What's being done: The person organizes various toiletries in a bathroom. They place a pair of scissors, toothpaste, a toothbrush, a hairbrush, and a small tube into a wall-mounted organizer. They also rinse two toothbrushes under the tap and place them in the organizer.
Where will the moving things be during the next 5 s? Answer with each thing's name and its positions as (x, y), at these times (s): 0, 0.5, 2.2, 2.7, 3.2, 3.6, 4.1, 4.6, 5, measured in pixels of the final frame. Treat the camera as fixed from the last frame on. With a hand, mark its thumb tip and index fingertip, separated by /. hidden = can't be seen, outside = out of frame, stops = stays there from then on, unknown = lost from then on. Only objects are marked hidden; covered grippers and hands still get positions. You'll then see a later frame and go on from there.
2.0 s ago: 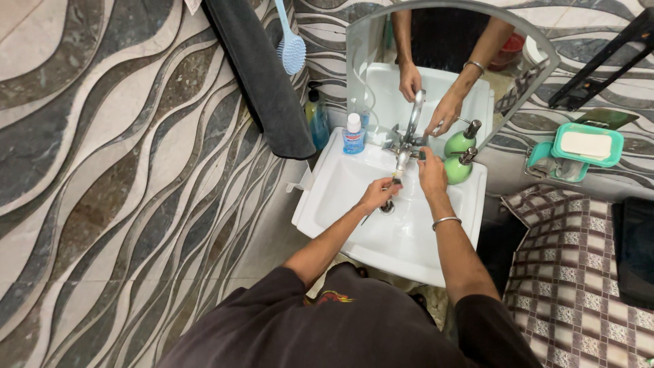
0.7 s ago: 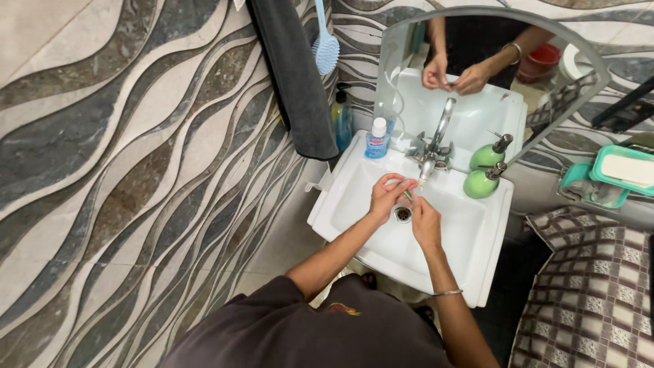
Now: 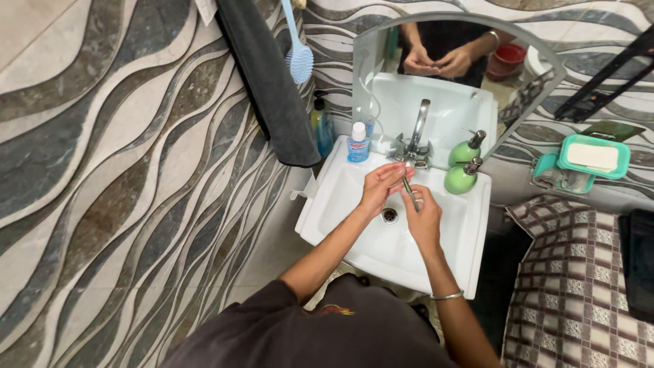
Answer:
dark-handled toothbrush: (409, 190) (426, 195) hidden hidden hidden hidden hidden hidden hidden
left hand: (400, 171)/(405, 165) (430, 178)/(440, 185) (604, 241)/(614, 245) (606, 244)/(615, 249) (588, 260)/(593, 264) (541, 290)/(538, 300) outside outside outside
right hand: (406, 193)/(409, 191) (431, 198)/(423, 212) unknown

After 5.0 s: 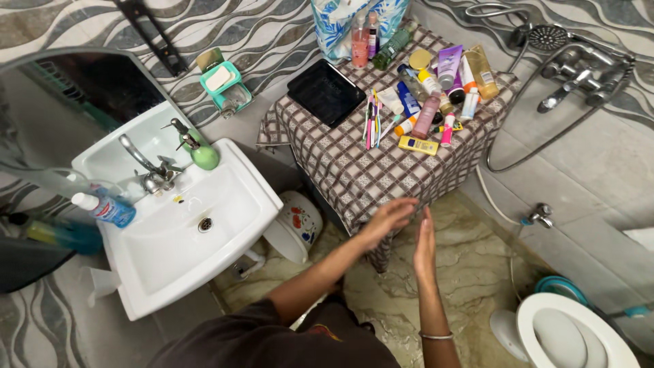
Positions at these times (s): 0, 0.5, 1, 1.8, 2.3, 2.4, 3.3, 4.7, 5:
white toothbrush with mint-green head: (388, 129) (389, 121) (398, 123) (409, 80) (411, 84) (408, 85) (247, 164) (171, 186) (168, 188)
chrome tap handle: (170, 175) (170, 175) (170, 175) (170, 175) (170, 175) (170, 175) (170, 175) (140, 144) (136, 144)
left hand: (407, 206)/(414, 201) (392, 130)/(390, 121) (399, 130)/(395, 125) (419, 82)/(416, 76) (418, 86)/(414, 78) (415, 88)/(411, 81) (241, 168)/(256, 168) (157, 176)/(167, 175) (161, 179)/(166, 175)
right hand: (428, 223)/(427, 208) (435, 188)/(431, 183) (434, 152)/(434, 146) (417, 66)/(413, 61) (425, 47)/(414, 55) (424, 47)/(412, 52) (235, 136)/(236, 146) (156, 155)/(144, 143) (157, 156)/(143, 143)

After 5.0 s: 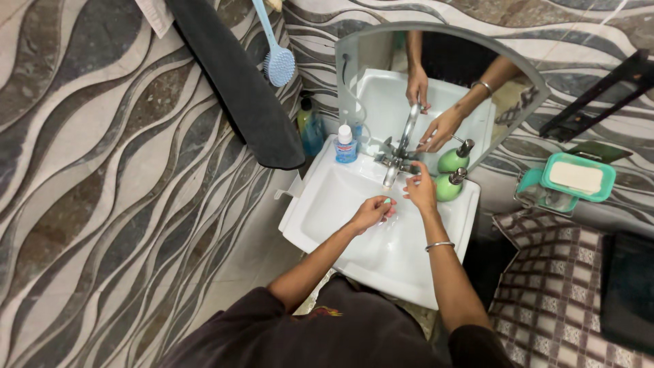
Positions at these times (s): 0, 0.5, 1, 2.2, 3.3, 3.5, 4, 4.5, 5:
left hand: (391, 204)/(396, 204) (390, 204)/(391, 201) (385, 211)/(383, 213) (391, 209)/(382, 206) (386, 201)/(387, 208) stops
right hand: (408, 180)/(413, 163) (409, 188)/(412, 168) (382, 201)/(377, 203) (391, 202)/(388, 204) (394, 196)/(390, 196) (394, 196)/(391, 195) (398, 194)/(394, 198) (388, 200)/(385, 198) (393, 203)/(394, 200)

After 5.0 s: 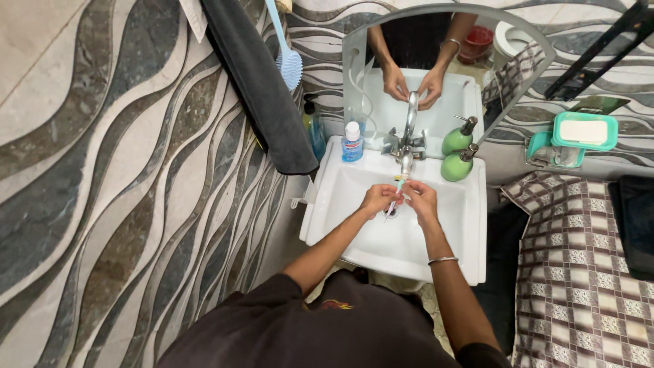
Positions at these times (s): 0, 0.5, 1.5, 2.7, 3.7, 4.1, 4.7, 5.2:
white toothbrush with mint-green head: (394, 199) (393, 199) (389, 193) (478, 259) outside outside outside outside
left hand: (401, 194)/(402, 191) (401, 196)/(396, 193) (392, 193)/(393, 192) (479, 258)/(468, 263) outside outside outside outside
right hand: (406, 184)/(405, 181) (421, 165)/(423, 159) (409, 180)/(408, 177) (493, 252)/(480, 264) outside outside outside outside

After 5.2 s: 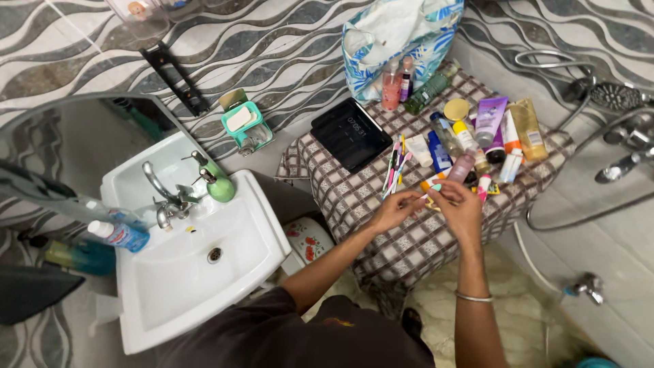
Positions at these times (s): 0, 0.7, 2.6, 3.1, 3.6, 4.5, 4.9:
white toothbrush with mint-green head: (426, 194) (456, 175) hidden hidden hidden outside outside
left hand: (422, 204)/(426, 201) (439, 187)/(437, 180) (281, 153)/(292, 153) (277, 157)/(288, 157) (270, 154)/(281, 154) (290, 152)/(299, 154) (309, 153)/(316, 154)
right hand: (431, 192)/(434, 183) (449, 171)/(446, 160) unknown

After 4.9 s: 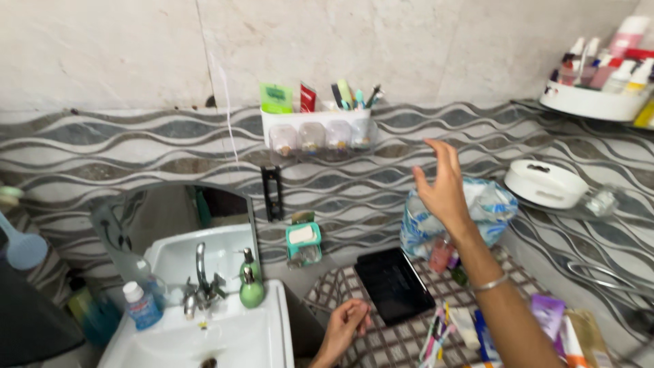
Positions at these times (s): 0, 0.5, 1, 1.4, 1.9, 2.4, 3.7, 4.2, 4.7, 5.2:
blue toothbrush with white head: (439, 359) (439, 359) (439, 359) (439, 359) (439, 349) (441, 353) outside outside (346, 359) (303, 346)
left hand: (363, 307)/(369, 310) (431, 354)/(422, 337) outside outside/(425, 353) outside/(428, 348) outside/(430, 351) outside outside outside outside/(301, 361)
right hand: (417, 169)/(427, 141) (475, 363)/(495, 336) outside outside outside outside outside outside outside/(348, 366) (305, 365)/(308, 351)

